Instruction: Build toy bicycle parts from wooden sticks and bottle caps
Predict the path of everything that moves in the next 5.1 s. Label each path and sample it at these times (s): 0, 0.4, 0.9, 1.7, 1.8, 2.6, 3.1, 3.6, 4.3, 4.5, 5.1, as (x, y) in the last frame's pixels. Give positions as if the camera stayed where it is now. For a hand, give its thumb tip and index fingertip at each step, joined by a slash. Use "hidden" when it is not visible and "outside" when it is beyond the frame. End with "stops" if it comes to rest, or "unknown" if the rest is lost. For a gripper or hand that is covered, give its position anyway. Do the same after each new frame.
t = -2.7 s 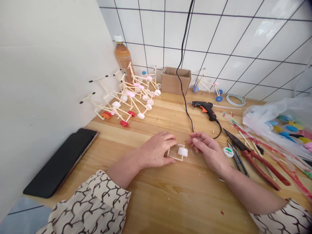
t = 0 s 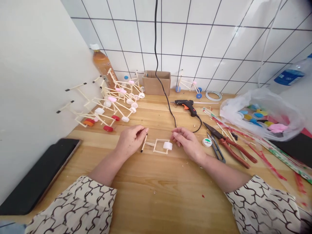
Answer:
left hand: (148, 130)/(146, 135) (146, 130)/(146, 134) (148, 141)/(145, 139) (144, 148)/(139, 147) (144, 148)/(139, 147) (145, 143)/(144, 141) (145, 139)/(146, 139) (144, 135)/(148, 137) (144, 135)/(145, 136) (145, 135)/(146, 136) (145, 133)/(146, 135)
right hand: (173, 133)/(173, 134) (173, 132)/(173, 134) (173, 133)/(173, 135) (166, 158)/(166, 136) (166, 156)/(166, 136) (167, 148)/(169, 132) (162, 154)/(167, 135) (163, 152)/(165, 137) (171, 141)/(169, 135) (171, 141)/(168, 135) (172, 139)/(170, 135)

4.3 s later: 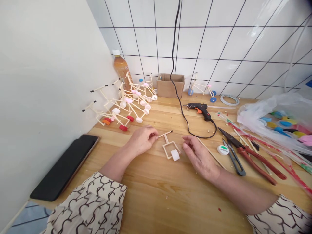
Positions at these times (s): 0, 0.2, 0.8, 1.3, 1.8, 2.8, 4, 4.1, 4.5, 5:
white bottle cap with green logo: (223, 150) (223, 150) (223, 150) (223, 150) (224, 150) (225, 147) (214, 170) (216, 169) (215, 170) (217, 171)
left hand: (157, 137)/(158, 138) (157, 137)/(159, 138) (158, 135)/(158, 137) (162, 134)/(160, 139) (207, 185)/(207, 187) (230, 217)/(219, 215) (220, 172)/(217, 175) (219, 171)/(217, 176) (215, 171)/(216, 179) (217, 174)/(216, 183)
right hand: (185, 145)/(182, 139) (185, 145)/(182, 139) (186, 143)/(183, 139) (208, 127)/(201, 127) (223, 153)/(219, 146) (223, 151)/(220, 145) (216, 176)/(207, 164) (215, 177)/(209, 164) (213, 181)/(208, 168) (221, 176)/(211, 171)

